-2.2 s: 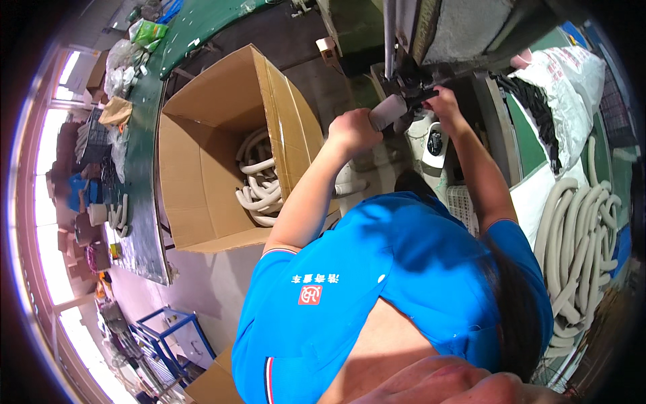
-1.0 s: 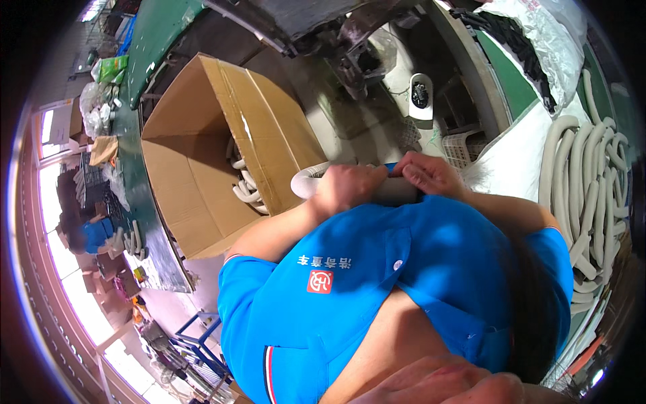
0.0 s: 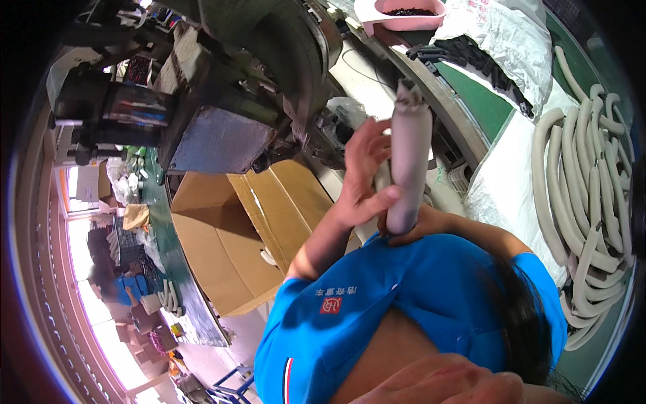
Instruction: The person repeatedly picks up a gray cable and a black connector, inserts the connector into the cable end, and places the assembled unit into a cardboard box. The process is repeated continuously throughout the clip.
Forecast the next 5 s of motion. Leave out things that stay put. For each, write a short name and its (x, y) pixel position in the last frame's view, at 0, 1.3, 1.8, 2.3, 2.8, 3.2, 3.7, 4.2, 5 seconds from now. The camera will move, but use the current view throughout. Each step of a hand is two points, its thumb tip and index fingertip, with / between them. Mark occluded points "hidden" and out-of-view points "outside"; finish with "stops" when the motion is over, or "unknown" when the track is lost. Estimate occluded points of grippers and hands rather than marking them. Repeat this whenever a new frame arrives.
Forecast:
gray curved padded tube: (406, 192) (400, 176) (366, 178) (378, 183) (359, 200) (354, 213) (329, 218) (338, 230) (309, 174)
black plastic connector: hidden hidden (430, 56) (419, 76) (396, 144) (364, 164) (355, 169) (364, 188) (331, 138)
left hand: (399, 192)/(367, 121) (417, 195)/(401, 133) (381, 190)/(365, 177) (387, 198)/(373, 181) (366, 219)/(351, 200) (358, 234)/(346, 215) (337, 236)/(323, 217) (339, 248)/(331, 224) (314, 195)/(300, 176)
right hand: (391, 245)/(385, 228) (399, 162)/(426, 158) (436, 63)/(435, 59) (430, 83)/(422, 73) (396, 122)/(405, 134) (360, 146)/(374, 149) (374, 160)/(359, 160) (381, 173)/(357, 172) (330, 122)/(328, 116)

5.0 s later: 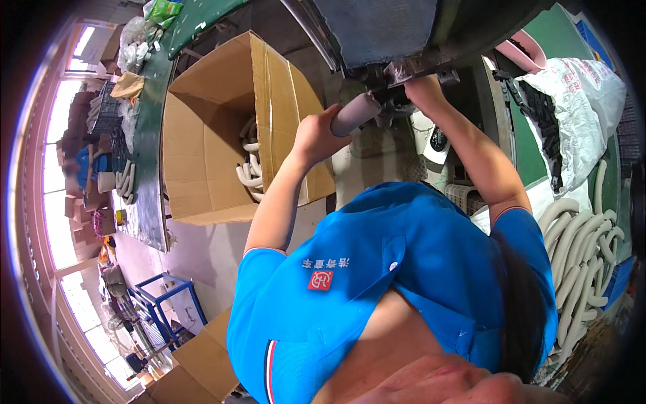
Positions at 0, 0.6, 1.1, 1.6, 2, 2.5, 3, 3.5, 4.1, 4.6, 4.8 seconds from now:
gray curved padded tube: (352, 115) (359, 114) (380, 110) (380, 106) (385, 120) (346, 170) (329, 170) (249, 188) hidden hidden hidden
gray curved padded tube: (550, 215) (550, 215) (550, 215) (550, 215) (550, 215) (550, 215) (550, 215) (550, 215) (550, 215) (479, 153) (438, 148)
black plastic connector: (392, 95) (398, 94) (433, 77) (431, 71) (448, 87) (367, 134) (364, 131) (138, 195) hidden hidden hidden
left hand: (347, 139)/(341, 113) (350, 139)/(347, 121) (367, 138)/(364, 125) (367, 132)/(365, 125) (374, 145)/(373, 133) (342, 190)/(341, 175) (328, 192)/(323, 174) (188, 209)/(179, 198) (259, 157)/(247, 139) (500, 179)/(503, 150) (494, 157)/(497, 132)
right hand: (397, 80)/(396, 74) (400, 78)/(402, 79) (419, 87)/(421, 84) (421, 77)/(421, 75) (454, 74)/(448, 73) (429, 81)/(435, 92) (408, 89)/(412, 101) (434, 121)/(436, 137) (512, 231)/(525, 231) (452, 216)/(466, 204) (484, 195)/(488, 184)

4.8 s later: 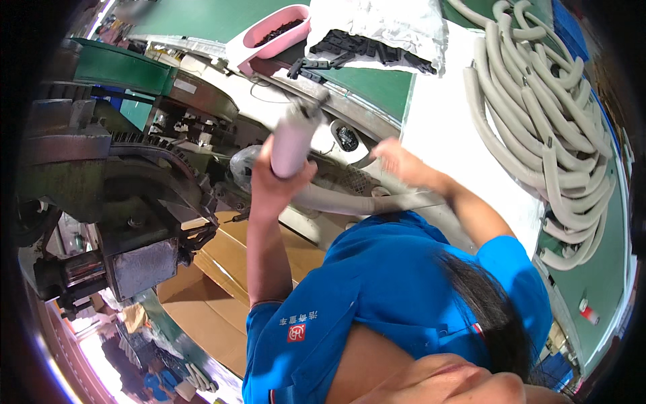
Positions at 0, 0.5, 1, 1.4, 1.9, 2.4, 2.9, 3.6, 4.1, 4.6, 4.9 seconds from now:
gray curved padded tube: (303, 192) (295, 222) (283, 251) (282, 270) (277, 271) (227, 243) (236, 233) (239, 227) (232, 237) (261, 297) (272, 289)
black plastic connector: hidden (405, 57) (301, 196) (296, 223) (282, 243) (238, 198) (261, 183) (266, 159) (250, 175) (269, 255) (279, 250)
left hand: (314, 169)/(299, 148) (315, 229)/(298, 213) (304, 256)/(286, 241) (298, 275)/(286, 259) (292, 277)/(282, 263) (252, 244)/(236, 226) (256, 235)/(250, 226) (257, 233)/(250, 223) (254, 238)/(247, 228) (282, 296)/(275, 285) (292, 292)/(284, 281)
right hand: (381, 165)/(376, 152) (393, 77)/(393, 70) (306, 183)/(291, 186) (292, 209)/(286, 216) (272, 228)/(278, 234) (236, 186)/(230, 180) (252, 160)/(257, 162) (272, 150)/(275, 147) (266, 159)/(264, 161) (266, 151)/(261, 152) (260, 154)/(256, 152)

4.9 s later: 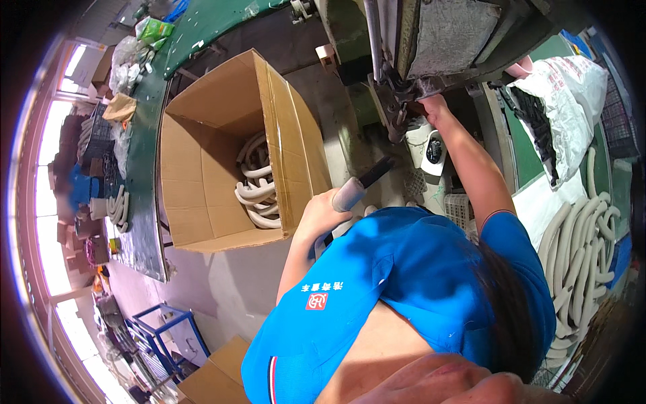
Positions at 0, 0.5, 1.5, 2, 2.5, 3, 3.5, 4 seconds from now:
gray curved padded tube: (346, 196) (348, 191) (361, 217) (443, 213) (490, 190) (500, 187) (507, 195) (496, 193)
black plastic connector: (376, 172) (372, 156) (417, 211) (291, 124) hidden hidden hidden hidden
left hand: (348, 215)/(345, 200) (354, 208)/(344, 188) (407, 230)/(408, 218) (322, 157)/(324, 148) (522, 193)/(528, 135) (498, 206)/(510, 143) (495, 223)/(512, 144) (489, 216)/(494, 167)
right hand: (411, 94)/(407, 89) (404, 101)/(402, 101) (429, 203)/(424, 213) (495, 196)/(478, 185) (438, 235)/(438, 215) (519, 199)/(519, 158) (501, 199)/(519, 179) (488, 203)/(513, 182)

